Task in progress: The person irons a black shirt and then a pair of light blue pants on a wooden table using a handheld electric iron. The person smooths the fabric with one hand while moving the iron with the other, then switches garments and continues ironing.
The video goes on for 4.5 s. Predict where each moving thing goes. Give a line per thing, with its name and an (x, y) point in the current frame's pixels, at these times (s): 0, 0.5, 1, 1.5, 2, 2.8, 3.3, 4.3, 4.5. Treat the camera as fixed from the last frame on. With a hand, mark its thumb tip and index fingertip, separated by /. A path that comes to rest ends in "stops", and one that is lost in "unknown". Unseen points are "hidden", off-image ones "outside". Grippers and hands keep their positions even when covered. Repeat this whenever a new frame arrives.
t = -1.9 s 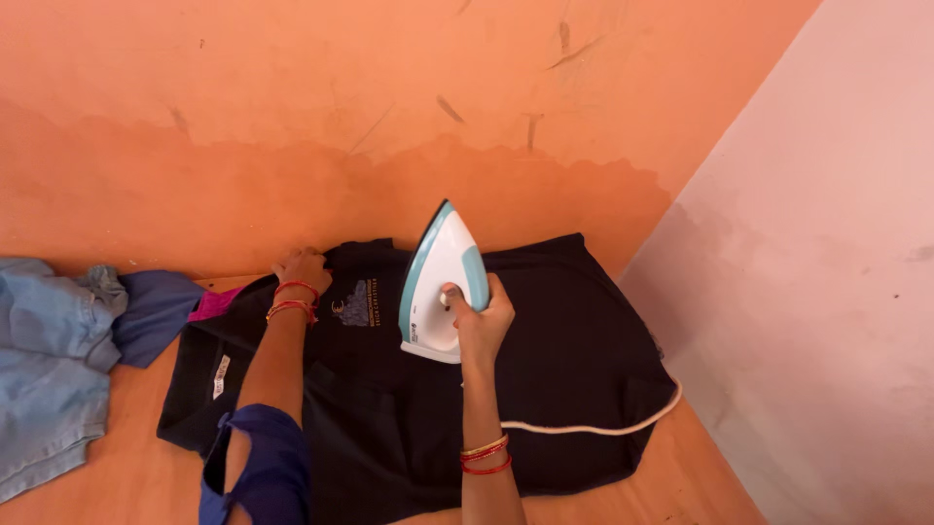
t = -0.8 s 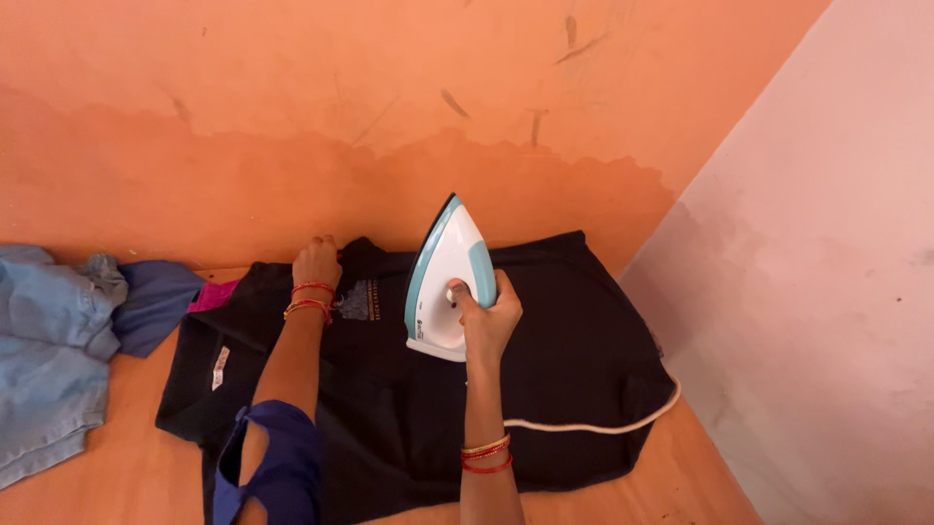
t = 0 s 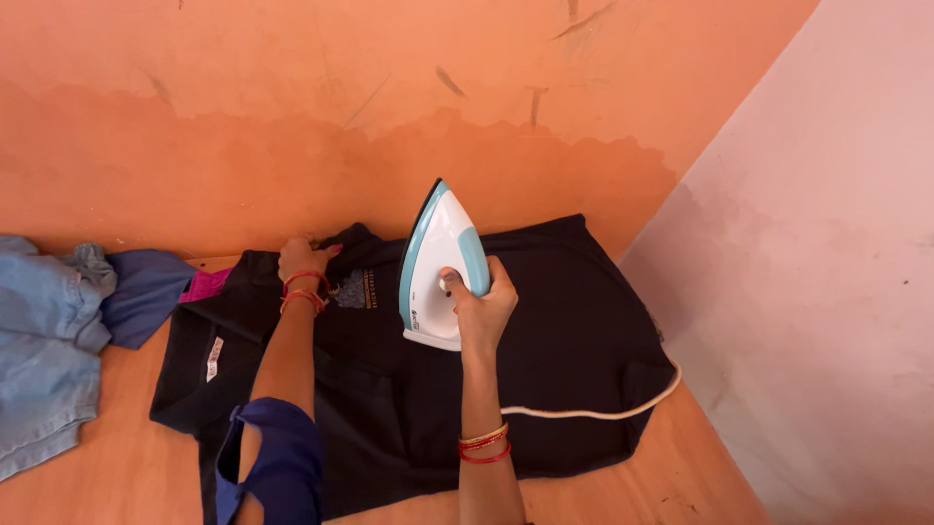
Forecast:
white and teal electric iron: (441, 268) (447, 267) (445, 271) (450, 266) (444, 270) (331, 292) (387, 281) (468, 298) (508, 300)
black polo shirt: (419, 365) (417, 365) (420, 366) (414, 367) (419, 368) (425, 375) (412, 371) (395, 376) (391, 372)
left hand: (341, 249)/(321, 244) (293, 194)/(292, 187) (264, 274)/(227, 262) (285, 271)/(241, 217) (310, 327)/(293, 291) (277, 336)/(251, 307) (273, 334)/(261, 312) (340, 351)/(325, 319) (335, 346)/(323, 318)
right hand: (442, 266)/(461, 277) (447, 262)/(466, 277) (448, 267)/(464, 278) (453, 262)/(469, 275) (446, 265)/(463, 277) (300, 280)/(309, 254) (355, 268)/(363, 239) (448, 284)/(459, 255) (489, 283)/(503, 260)

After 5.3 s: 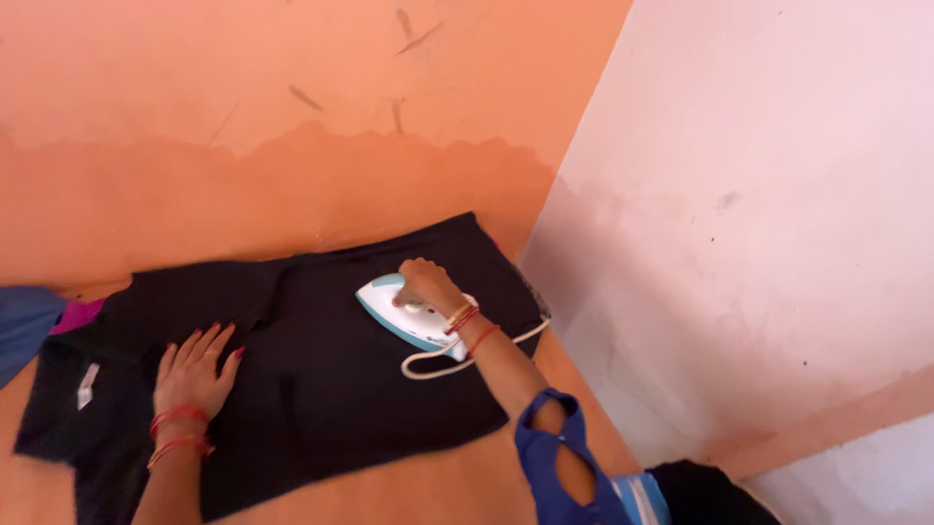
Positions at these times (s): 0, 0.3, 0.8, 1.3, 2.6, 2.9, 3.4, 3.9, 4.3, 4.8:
white and teal electric iron: (413, 312) (455, 270) (512, 280) (502, 282) (509, 278) (515, 317) (438, 278) (351, 295) (504, 276) (496, 347)
right hand: (398, 304)/(407, 284) (437, 257)/(449, 237) (499, 264)/(514, 258) (488, 264)/(501, 257) (494, 262)/(508, 254) (503, 310)/(504, 297) (425, 274)/(422, 251) (342, 298)/(328, 277) (488, 263)/(497, 248) (494, 344)/(482, 331)

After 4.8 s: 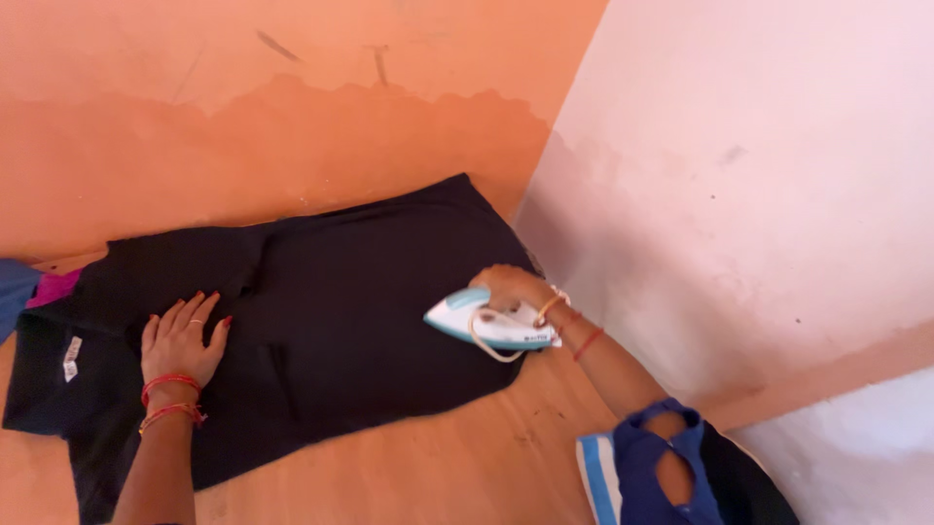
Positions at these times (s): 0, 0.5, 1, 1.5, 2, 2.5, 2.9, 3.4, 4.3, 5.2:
white and teal electric iron: (490, 318) (565, 354) (577, 328) (441, 349) (396, 385) (544, 330) (483, 373) (460, 319) (447, 301) (479, 227)
black polo shirt: (280, 332) (288, 330) (284, 338) (300, 331) (297, 332) (286, 336) (278, 336) (288, 335) (298, 336) (296, 341)
left hand: (224, 321)/(211, 294) (302, 329)/(296, 301) (566, 401)/(576, 372) (325, 415)/(321, 399) (320, 426)/(315, 424) (330, 438)/(323, 425) (331, 436)/(323, 423) (329, 440)/(322, 426) (333, 445)/(329, 429) (311, 446)/(322, 436)
right hand: (488, 315)/(475, 302) (558, 354)/(543, 331) (570, 322)/(578, 301) (430, 350)/(421, 319) (392, 396)/(374, 380) (555, 333)/(542, 319) (484, 378)/(473, 361) (459, 317)/(461, 298) (439, 292)/(447, 278) (471, 197)/(476, 175)

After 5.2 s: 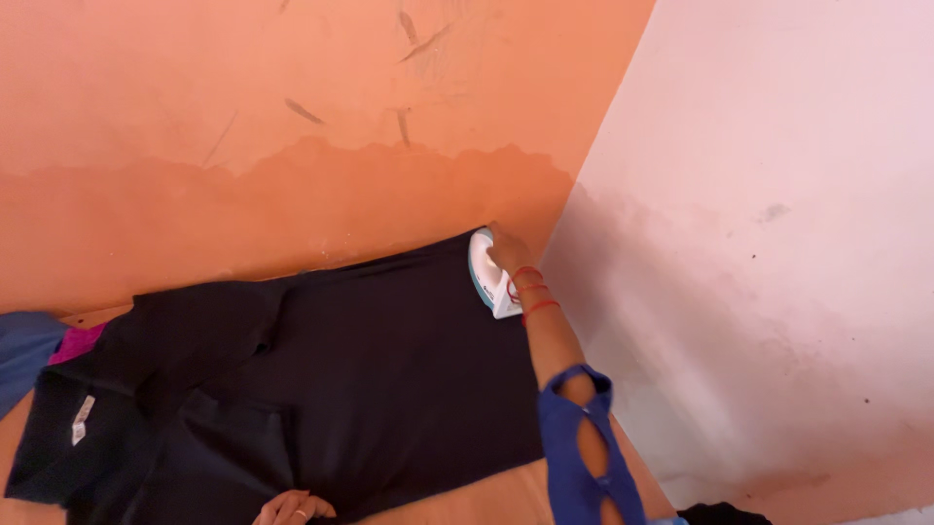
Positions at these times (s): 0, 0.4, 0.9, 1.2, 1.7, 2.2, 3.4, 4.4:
white and teal electric iron: (495, 271) (501, 283) (522, 316) (535, 356) (472, 375) (452, 324) (462, 419) (387, 433)
black polo shirt: (299, 397) (297, 389) (294, 386) (287, 391) (292, 389) (289, 388) (288, 374) (287, 381)
left hand: (307, 520)/(321, 503) (336, 511)/(323, 505) (326, 512)/(324, 497) (330, 512)/(323, 496) (337, 512)/(327, 496) (335, 512)/(326, 500) (337, 509)/(326, 494) (327, 504)/(324, 491)
right hand: (486, 241)/(491, 219) (500, 258)/(502, 234) (522, 289)/(525, 261) (533, 334)/(534, 302) (468, 360)/(466, 320) (450, 298)/(455, 278) (472, 407)/(457, 393) (398, 423)/(385, 409)

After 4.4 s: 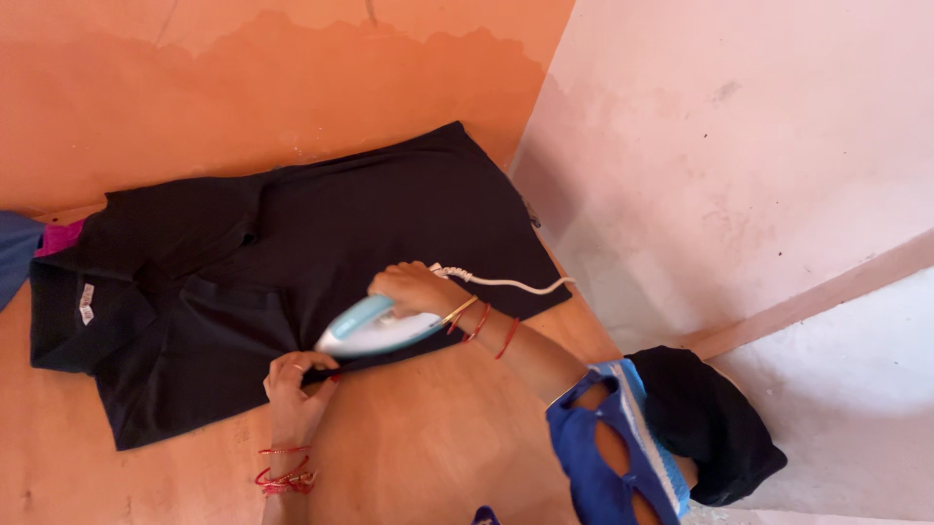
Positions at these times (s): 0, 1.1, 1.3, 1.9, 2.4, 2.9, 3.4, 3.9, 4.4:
white and teal electric iron: (384, 324) (512, 275) (500, 315) (491, 269) (547, 324) (585, 254) (529, 254) (419, 310) (534, 264)
left hand: (335, 380)/(331, 370) (343, 385)/(338, 374) (346, 383)/(342, 371) (337, 382)/(338, 371) (348, 384)/(345, 368) (541, 328)/(543, 312) (548, 332)/(549, 326) (361, 356)/(353, 339) (362, 358)/(355, 340)
right hand: (394, 316)/(381, 304) (516, 274)/(512, 261) (516, 308)/(500, 297) (501, 265)/(495, 248) (566, 315)/(548, 304) (604, 261)/(606, 241) (547, 253)/(549, 238) (427, 317)/(415, 285) (536, 267)/(540, 244)

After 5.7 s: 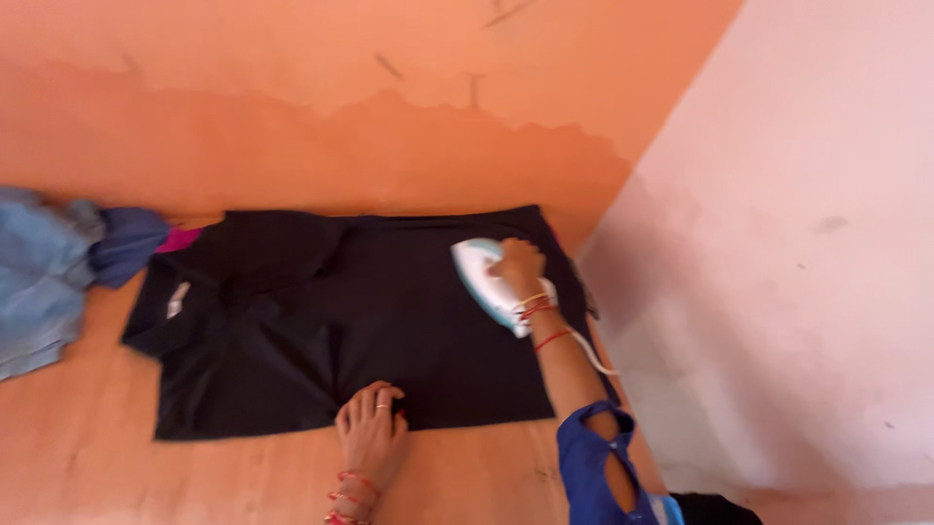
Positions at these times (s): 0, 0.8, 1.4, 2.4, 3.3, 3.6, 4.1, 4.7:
white and teal electric iron: (498, 281) (571, 324) (545, 390) (281, 345) (270, 385) (398, 391) (442, 412) (271, 377)
black polo shirt: (365, 321) (366, 327) (350, 329) (354, 308) (353, 307) (345, 313) (338, 315) (355, 308)
left hand: (397, 415)/(397, 393) (400, 417)/(399, 395) (388, 408)/(384, 395) (190, 405)/(171, 392) (172, 423)/(159, 397) (174, 422)/(175, 403) (194, 408)/(193, 385) (169, 413)/(173, 382)
right hand: (490, 274)/(504, 259) (565, 314)/(583, 307) (540, 385)/(547, 364) (277, 345)/(289, 328) (276, 388)/(275, 361) (396, 395)/(399, 370) (435, 411)/(447, 382) (267, 384)/(270, 357)

